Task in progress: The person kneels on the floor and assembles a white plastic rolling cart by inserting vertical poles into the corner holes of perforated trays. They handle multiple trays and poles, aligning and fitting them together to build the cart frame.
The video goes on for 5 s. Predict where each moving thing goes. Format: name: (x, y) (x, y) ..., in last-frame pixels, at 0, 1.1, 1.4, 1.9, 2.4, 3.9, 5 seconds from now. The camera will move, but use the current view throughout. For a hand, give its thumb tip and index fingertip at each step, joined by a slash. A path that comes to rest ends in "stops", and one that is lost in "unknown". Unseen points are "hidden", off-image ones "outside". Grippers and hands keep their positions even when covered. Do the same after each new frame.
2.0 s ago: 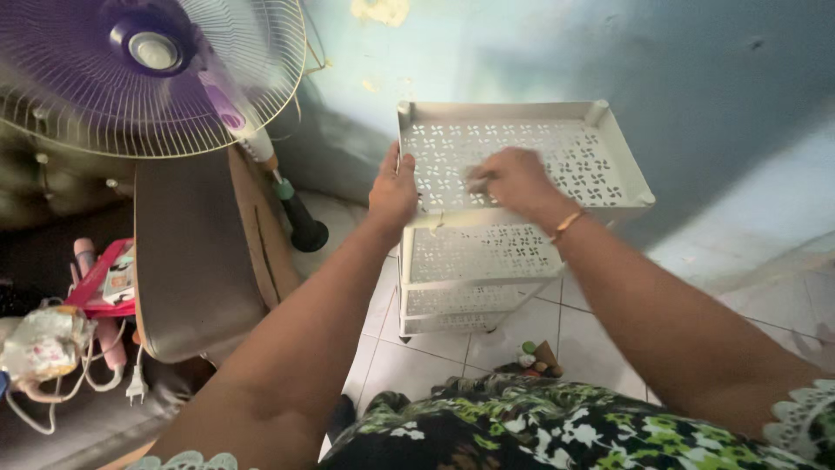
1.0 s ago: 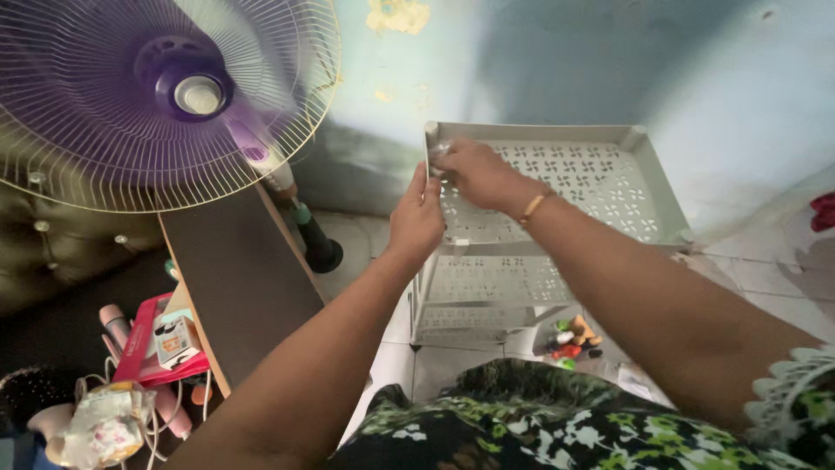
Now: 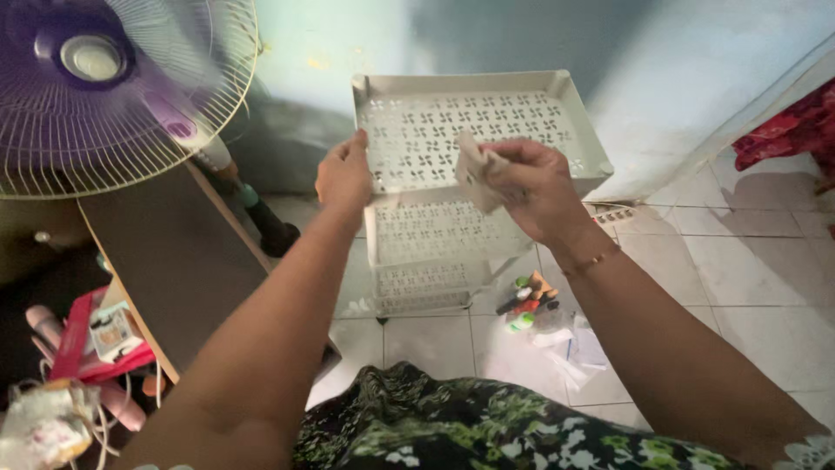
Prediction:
small beige cloth: (478, 172) (384, 224) (433, 217) (449, 241) (408, 248) (465, 192) (455, 229)
white perforated tray: (472, 137) (468, 191) (468, 191) (468, 191) hidden hidden hidden
white rolling cart frame: (437, 248) (421, 256) (416, 255) (428, 261) (429, 255) (441, 250) (446, 256)
white plastic pole: hidden hidden hidden hidden (356, 201) (364, 178) (373, 190)
left hand: (359, 131)/(355, 142) (361, 270)/(346, 254) (361, 271)/(344, 254) (367, 270)/(354, 261) (362, 262)/(348, 254) (379, 259)/(366, 252) (387, 265)/(367, 248)
right hand: (492, 170)/(483, 152) (383, 227)/(392, 232) (437, 223)/(428, 212) (457, 244)/(443, 240) (415, 248)/(399, 240) (467, 197)/(462, 186) (464, 240)/(475, 240)

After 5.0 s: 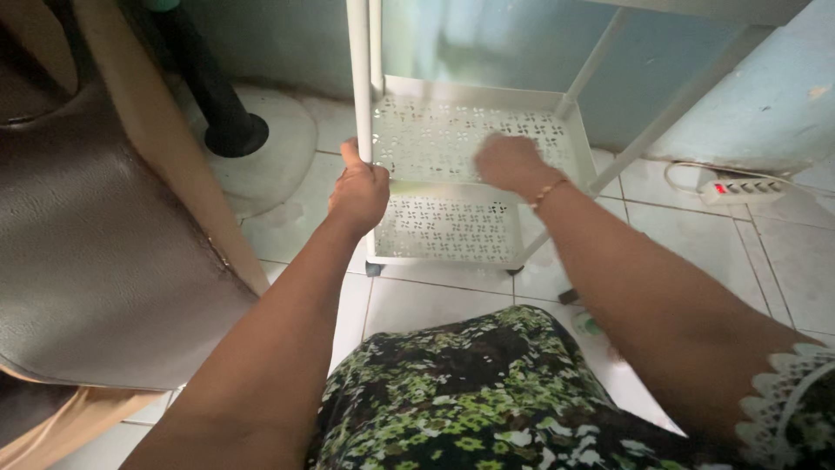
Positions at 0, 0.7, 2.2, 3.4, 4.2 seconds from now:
small beige cloth: (483, 151) (513, 113) (478, 228) (474, 221) (465, 136)
white rolling cart frame: (463, 176) (460, 173) (473, 139) (471, 134) (477, 164)
white plastic pole: (376, 46) hidden hidden hidden (397, 19)
left hand: (378, 169)/(355, 143) (384, 169)/(356, 142) (402, 113)/(378, 82) (393, 115)/(373, 78) (395, 159)/(369, 119)
right hand: (492, 168)/(507, 172) (512, 120)/(509, 104) (474, 224)/(463, 214) (484, 218)/(479, 212) (464, 152)/(464, 145)

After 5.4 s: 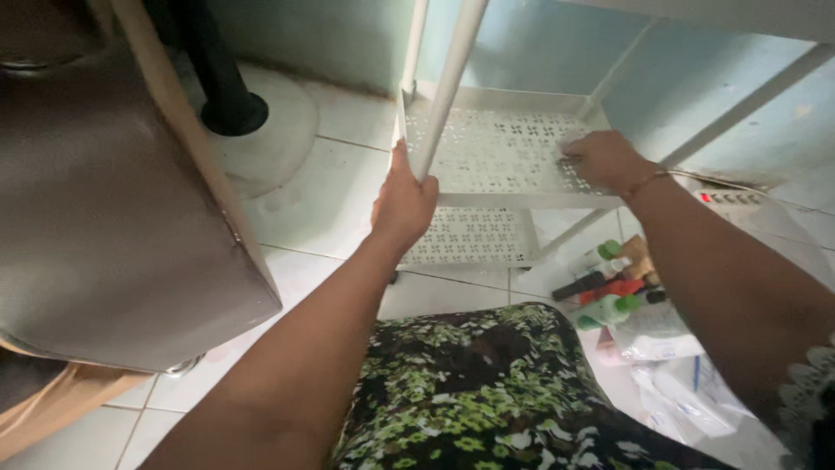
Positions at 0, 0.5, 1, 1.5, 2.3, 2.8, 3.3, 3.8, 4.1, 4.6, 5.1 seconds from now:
small beige cloth: (570, 148) (550, 125) (454, 158) (558, 185) (529, 150) (520, 228) outside outside stops
white rolling cart frame: (496, 183) (491, 184) (509, 187) (502, 194) (506, 164) (504, 139) (504, 139) (504, 139) (528, 190) (522, 239) (515, 239)
white plastic pole: (416, 46) (417, 46) (434, 59) (441, 62) (450, 66) outside outside outside outside hidden hidden
left hand: (428, 186)/(395, 142) (430, 189)/(395, 145) (433, 184)/(402, 141) (419, 176)/(393, 139) (411, 172)/(388, 148) (426, 248)/(416, 262) (80, 109)/(77, 134) (140, 120)/(118, 62) (490, 128)/(466, 76) (516, 44)/(471, 62) (455, 64)/(444, 64)
right hand: (565, 164)/(562, 158) (547, 155)/(550, 146) (457, 179)/(463, 175) (570, 190)/(559, 185) (527, 176)/(520, 168) (517, 235)/(508, 227) (141, 109)/(130, 101) outside outside outside outside

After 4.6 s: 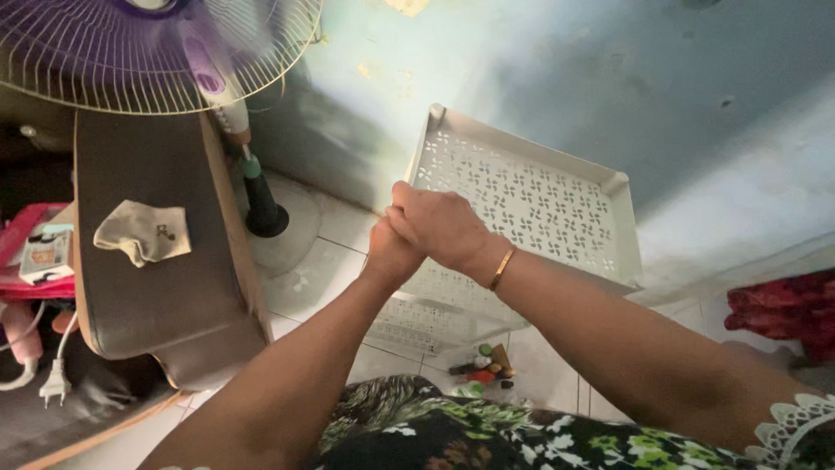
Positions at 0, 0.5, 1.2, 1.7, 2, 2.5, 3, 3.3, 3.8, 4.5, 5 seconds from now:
white perforated tray: (519, 206) (532, 210) (555, 213) (567, 218) (560, 214) (554, 185) (554, 185) (554, 183) (538, 185) (550, 154) (531, 160)
white rolling cart frame: (444, 303) (439, 303) (472, 293) (450, 276) (450, 276) (460, 274) (495, 282) (508, 288) (503, 289) (534, 268) (502, 282)
left hand: (437, 228)/(422, 226) (414, 228)/(412, 221) (463, 176)/(452, 151) (474, 173)/(471, 172) (481, 179)/(478, 178) (412, 124)/(404, 94) (608, 140)/(600, 128) (640, 182)/(618, 168) (628, 174)/(616, 177) (629, 207)/(611, 200) (588, 255)/(606, 249)
right hand: (389, 211)/(406, 209) (385, 210)/(400, 202) (454, 138)/(471, 134) (476, 149)/(479, 147) (473, 149)/(482, 148) (616, 131)/(614, 141) (617, 195)/(605, 180) (600, 194)/(588, 186) (589, 192)/(580, 193) (587, 215)/(586, 214) (567, 234)/(571, 221)

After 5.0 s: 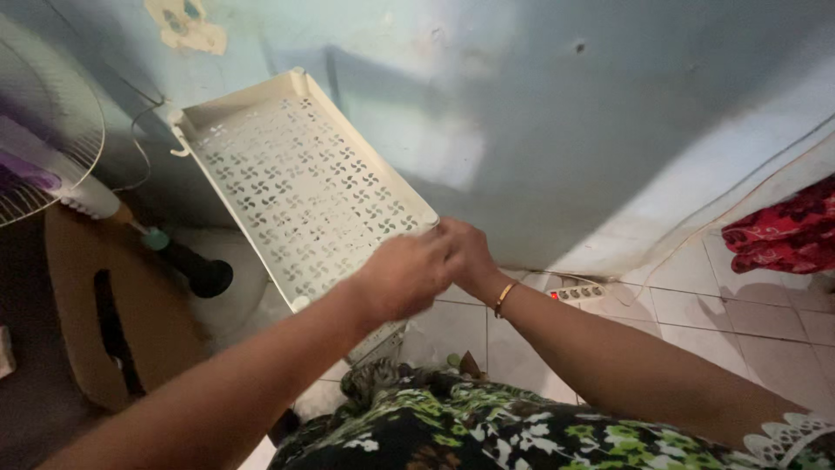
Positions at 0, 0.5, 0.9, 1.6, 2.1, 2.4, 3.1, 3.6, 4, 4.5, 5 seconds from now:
white perforated tray: (303, 196) (218, 225) (211, 225) (201, 224) (175, 239) (183, 241) (178, 243) (64, 277) (132, 261) (119, 245) (112, 220)
white rolling cart frame: (359, 326) (275, 341) (264, 352) (241, 362) (221, 374) (220, 382) (217, 395) (205, 412) (219, 428) (205, 400) (192, 362)
left hand: (432, 277)/(451, 264) (377, 296)/(375, 277) (375, 294)/(367, 278) (348, 309)/(340, 292) (337, 299)/(337, 280) (330, 306)/(327, 282) (334, 332)/(322, 317) (137, 412)/(69, 407) (183, 354)/(191, 338) (208, 347)/(220, 336) (215, 362)/(211, 377)
right hand: (426, 251)/(430, 235) (344, 284)/(343, 237) (316, 244)/(321, 230) (306, 248)/(312, 233) (284, 258)/(281, 241) (287, 256)/(287, 238) (276, 265)/(287, 246) (151, 292)/(105, 246) (20, 440)/(72, 385) (55, 392)/(82, 366) (87, 348)/(113, 334)

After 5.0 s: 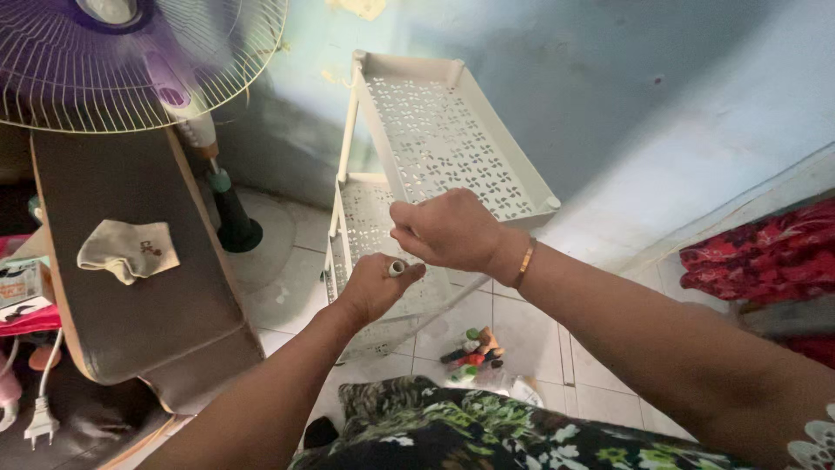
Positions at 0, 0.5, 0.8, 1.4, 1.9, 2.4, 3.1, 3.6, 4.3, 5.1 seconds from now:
white perforated tray: (444, 144) (446, 138) (416, 127) (207, 159) (60, 224) outside outside outside outside outside
white plastic pole: hidden hidden hidden hidden hidden (80, 168) (8, 197) (174, 353) (167, 336) (142, 253)
left hand: (420, 274)/(400, 289) (352, 162)/(378, 172) (371, 173)/(364, 165) (245, 232)/(230, 229) (49, 313)/(68, 273) outside outside outside outside outside
right hand: (397, 236)/(414, 228) (396, 252)/(401, 244) (401, 262)/(414, 258) (323, 272)/(322, 243) (152, 430)/(120, 353) outside outside outside outside (127, 270)/(137, 249)

